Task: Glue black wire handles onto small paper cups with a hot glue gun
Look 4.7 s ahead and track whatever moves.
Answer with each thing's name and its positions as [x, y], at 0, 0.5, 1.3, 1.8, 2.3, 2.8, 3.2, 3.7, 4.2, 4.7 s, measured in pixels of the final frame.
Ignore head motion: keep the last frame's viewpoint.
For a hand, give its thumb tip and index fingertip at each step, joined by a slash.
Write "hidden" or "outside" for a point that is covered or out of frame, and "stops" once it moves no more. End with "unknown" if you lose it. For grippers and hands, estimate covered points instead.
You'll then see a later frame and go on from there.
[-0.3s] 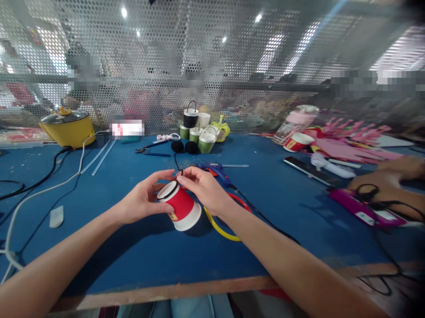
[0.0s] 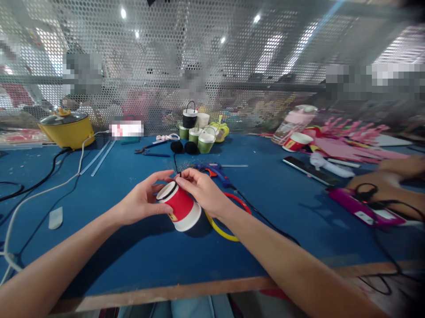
red and white paper cup: [180, 207] [179, 205] [178, 206] [177, 206] [176, 207] [178, 209] [185, 213] [184, 213] [181, 205] [177, 198]
blue hot glue gun: [214, 171] [214, 171] [214, 171] [214, 171] [214, 171] [214, 171] [214, 171] [214, 171] [212, 163] [208, 177]
left hand: [171, 209]/[175, 173] [173, 207]/[173, 174] [176, 207]/[175, 178] [177, 207]/[175, 178] [172, 195]/[171, 175] [172, 198]/[172, 177] [173, 202]/[178, 174] [174, 205]/[178, 191] [171, 199]/[174, 186] [167, 193]/[170, 180]
right hand: [176, 178]/[179, 182] [179, 178]/[181, 182] [179, 183]/[179, 188] [177, 185]/[175, 184] [177, 186]/[175, 186] [177, 185]/[176, 187] [170, 177]/[170, 177] [216, 159]/[213, 163] [217, 174]/[217, 165] [205, 192]/[203, 196]

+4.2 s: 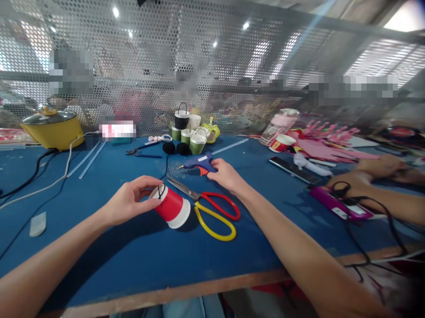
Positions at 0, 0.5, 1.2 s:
blue hot glue gun: [201, 163] [193, 179] [192, 190]
right hand: [207, 174]/[208, 165] [194, 192]/[193, 197] [193, 199]/[190, 205]

